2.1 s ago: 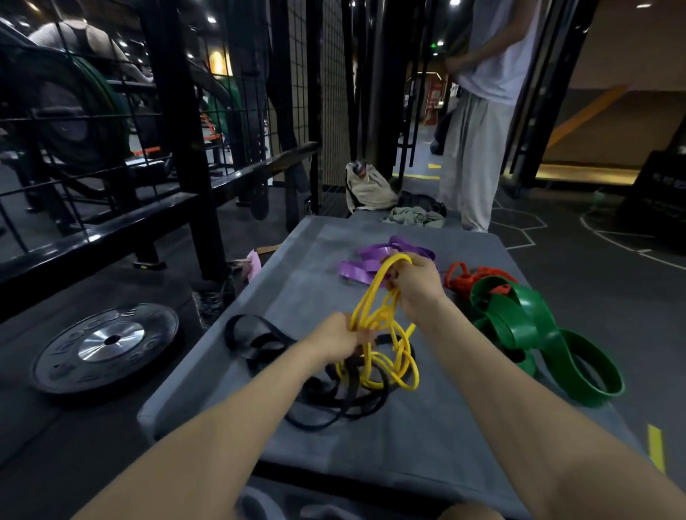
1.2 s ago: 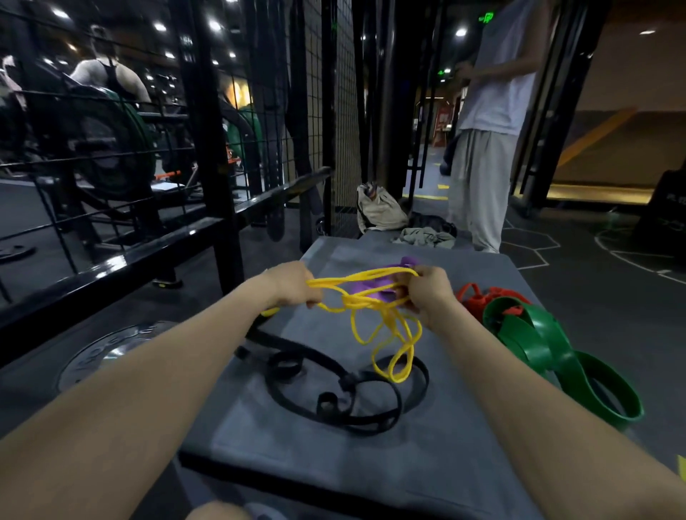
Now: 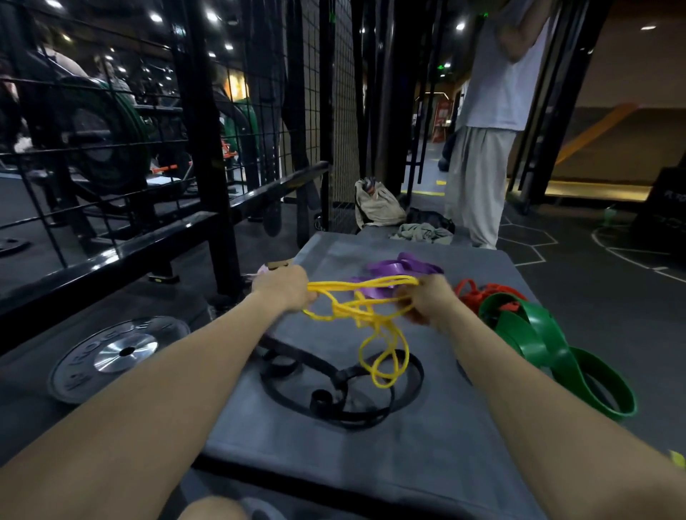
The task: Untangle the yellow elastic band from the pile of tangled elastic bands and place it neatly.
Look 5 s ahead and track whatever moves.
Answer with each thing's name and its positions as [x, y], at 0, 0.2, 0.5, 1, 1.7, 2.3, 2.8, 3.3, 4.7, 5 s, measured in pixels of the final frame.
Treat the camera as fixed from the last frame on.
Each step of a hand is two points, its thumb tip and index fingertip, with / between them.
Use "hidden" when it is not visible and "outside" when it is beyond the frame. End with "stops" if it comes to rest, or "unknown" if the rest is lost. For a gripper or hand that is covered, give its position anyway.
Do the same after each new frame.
yellow elastic band: [370, 316] [362, 326] [381, 341] [377, 330] [388, 380] [397, 382] [377, 347] [358, 359] [342, 338] [328, 320]
left hand: [315, 293]/[300, 300] [334, 328]/[328, 321] [377, 331]/[364, 327] [326, 284]/[312, 302] [330, 351]/[323, 331] [364, 393]/[367, 374] [340, 325]/[318, 337] [334, 316]/[336, 330] [326, 326]/[313, 342] [325, 317]/[312, 333]
right hand: [408, 289]/[400, 296] [382, 295]/[380, 301] [384, 261]/[378, 275] [425, 294]/[429, 301] [397, 310]/[408, 323] [415, 308]/[413, 312] [421, 318]/[430, 330] [368, 350]/[366, 342] [400, 290]/[397, 299] [392, 262]/[384, 248]

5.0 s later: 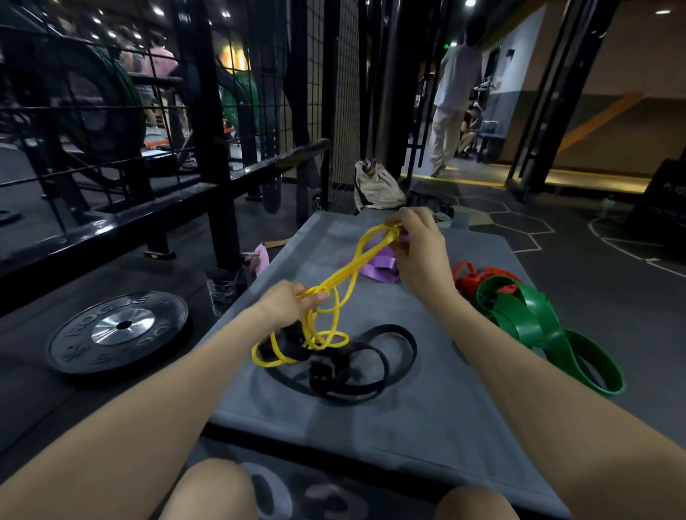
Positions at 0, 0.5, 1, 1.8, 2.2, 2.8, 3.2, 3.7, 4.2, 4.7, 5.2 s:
yellow elastic band: [330, 295] [344, 278] [328, 315] [343, 293] [340, 332] [348, 320] [365, 328] [321, 340] [316, 351] [341, 333] [348, 333]
black elastic band: [343, 365] [343, 365] [343, 365] [343, 365] [343, 365] [343, 365] [343, 365] [310, 366] [290, 371] [326, 372] [331, 381]
left hand: [327, 292]/[314, 307] [347, 283]/[336, 306] [335, 258]/[327, 280] [269, 232]/[261, 259] [329, 264]/[325, 286] [284, 257]/[277, 274] [254, 290]/[252, 304] [287, 336]/[283, 318] [282, 353]/[279, 330] [312, 319]/[312, 316] [330, 342]/[327, 315]
right hand: [397, 239]/[389, 224] [387, 221]/[382, 206] [330, 297]/[343, 305] [430, 269]/[433, 283] [355, 290]/[360, 257] [401, 263]/[398, 279] [432, 280]/[425, 295] [330, 350]/[329, 353] [325, 356]/[313, 357] [347, 343]/[349, 331] [342, 305]/[366, 310]

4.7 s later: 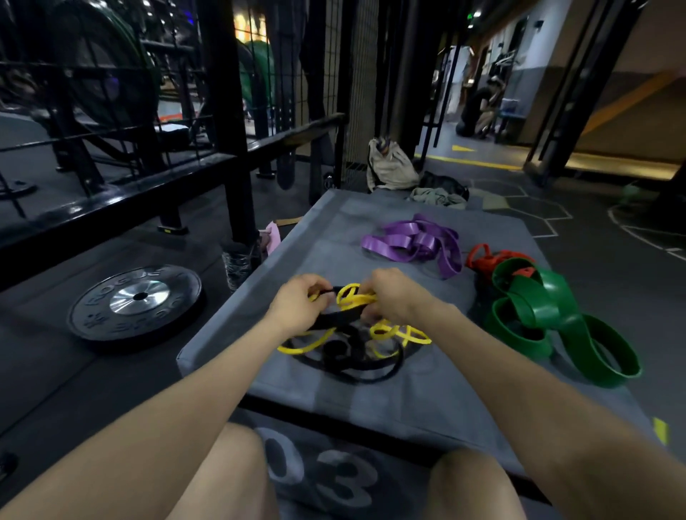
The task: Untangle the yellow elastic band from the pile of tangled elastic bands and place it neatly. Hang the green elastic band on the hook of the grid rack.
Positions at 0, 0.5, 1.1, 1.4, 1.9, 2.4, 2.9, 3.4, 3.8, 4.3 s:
yellow elastic band: [356, 309] [364, 309] [404, 227] [370, 228] [364, 285] [353, 276] stops
green elastic band: [552, 316] [552, 316] [552, 316] [552, 316] [552, 316] [552, 316] [537, 320] [529, 306] [554, 138] outside
left hand: [330, 293]/[329, 290] [348, 316]/[345, 290] [372, 207]/[361, 196] [358, 228]/[349, 216] [349, 275]/[345, 267] [443, 287]/[438, 274] [516, 279]/[505, 281] [531, 264]/[528, 263] [574, 76]/[573, 72] outside
right hand: [365, 317]/[366, 306] [361, 280]/[385, 285] [411, 167]/[417, 179] [378, 210]/[374, 211] [400, 291]/[388, 280] [498, 316]/[493, 300] [550, 291]/[577, 298] [551, 278]/[558, 276] [593, 78]/[588, 86] outside

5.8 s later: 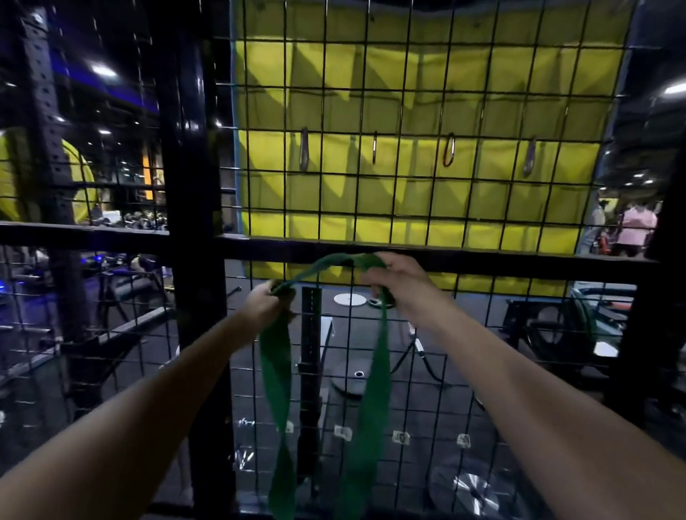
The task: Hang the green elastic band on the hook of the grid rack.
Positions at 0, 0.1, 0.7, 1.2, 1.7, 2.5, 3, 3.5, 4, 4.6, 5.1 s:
green elastic band: [327, 365] [326, 355] [309, 279] [272, 256] [286, 224] [273, 216] [277, 214] [274, 218] [280, 228] [285, 236] [290, 236]
left hand: [293, 296]/[294, 298] [293, 268]/[294, 270] [307, 235]/[308, 221] [280, 162]/[282, 159] [286, 148]/[291, 144] [281, 140]/[285, 140] [288, 128]/[288, 133] [285, 140]/[282, 150] [285, 156]/[281, 161] [288, 146]/[293, 154] [290, 152]/[284, 161]
right hand: [357, 279]/[355, 268] [352, 282]/[348, 262] [326, 185]/[323, 177] [314, 161]/[309, 165] [297, 141]/[301, 147] [287, 145]/[294, 144] [296, 139]/[298, 144] [294, 143]/[293, 145] [294, 143]/[293, 148] [289, 144]/[293, 147] [290, 144]/[299, 147]

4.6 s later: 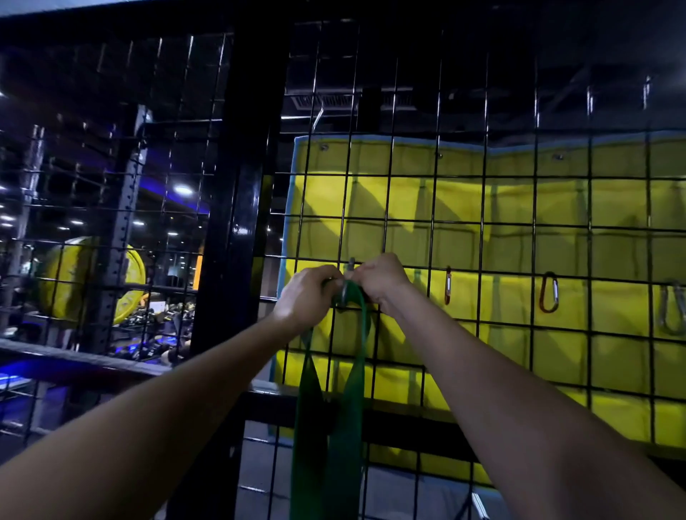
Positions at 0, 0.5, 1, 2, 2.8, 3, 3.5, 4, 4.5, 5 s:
green elastic band: [330, 402] [340, 400] [335, 408] [343, 399] [335, 424] [333, 421] [342, 447] [346, 511] outside outside
left hand: [341, 278]/[347, 287] [343, 284]/[336, 297] [339, 287]/[342, 289] [342, 289]/[334, 294] [340, 298]/[340, 290] [344, 287]/[343, 284] [329, 376]/[324, 333] [292, 421]/[304, 383] [313, 504]/[306, 442] outside
right hand: [341, 273]/[346, 276] [342, 274]/[352, 276] [341, 275]/[349, 278] [346, 274]/[345, 283] [351, 293]/[356, 289] [361, 282]/[361, 279] [361, 372]/[375, 321] [389, 411]/[381, 377] [353, 510]/[378, 474] outside

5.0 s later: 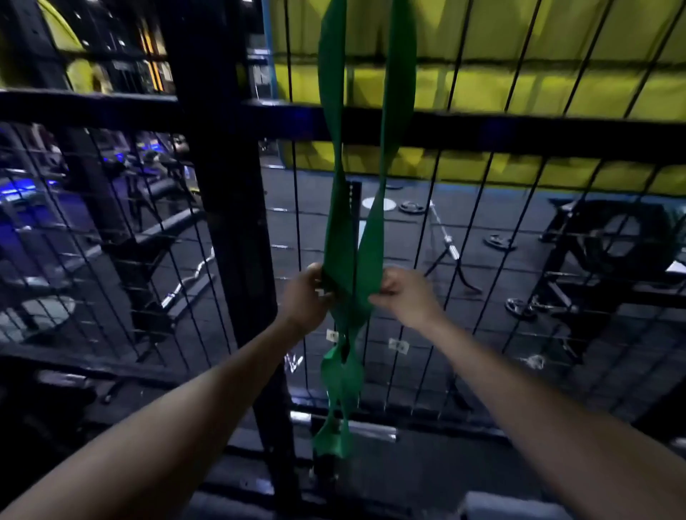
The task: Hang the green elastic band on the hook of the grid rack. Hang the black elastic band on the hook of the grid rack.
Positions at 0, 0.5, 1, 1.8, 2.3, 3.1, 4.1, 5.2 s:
green elastic band: [354, 247] [366, 310] [407, 451] outside outside [344, 384] stops
left hand: [336, 293]/[338, 278] [354, 380]/[349, 378] outside outside outside outside/[376, 513] outside [684, 430]/[685, 422]
right hand: [369, 299]/[372, 292] [392, 374]/[389, 363] outside outside outside outside outside [685, 443]/outside

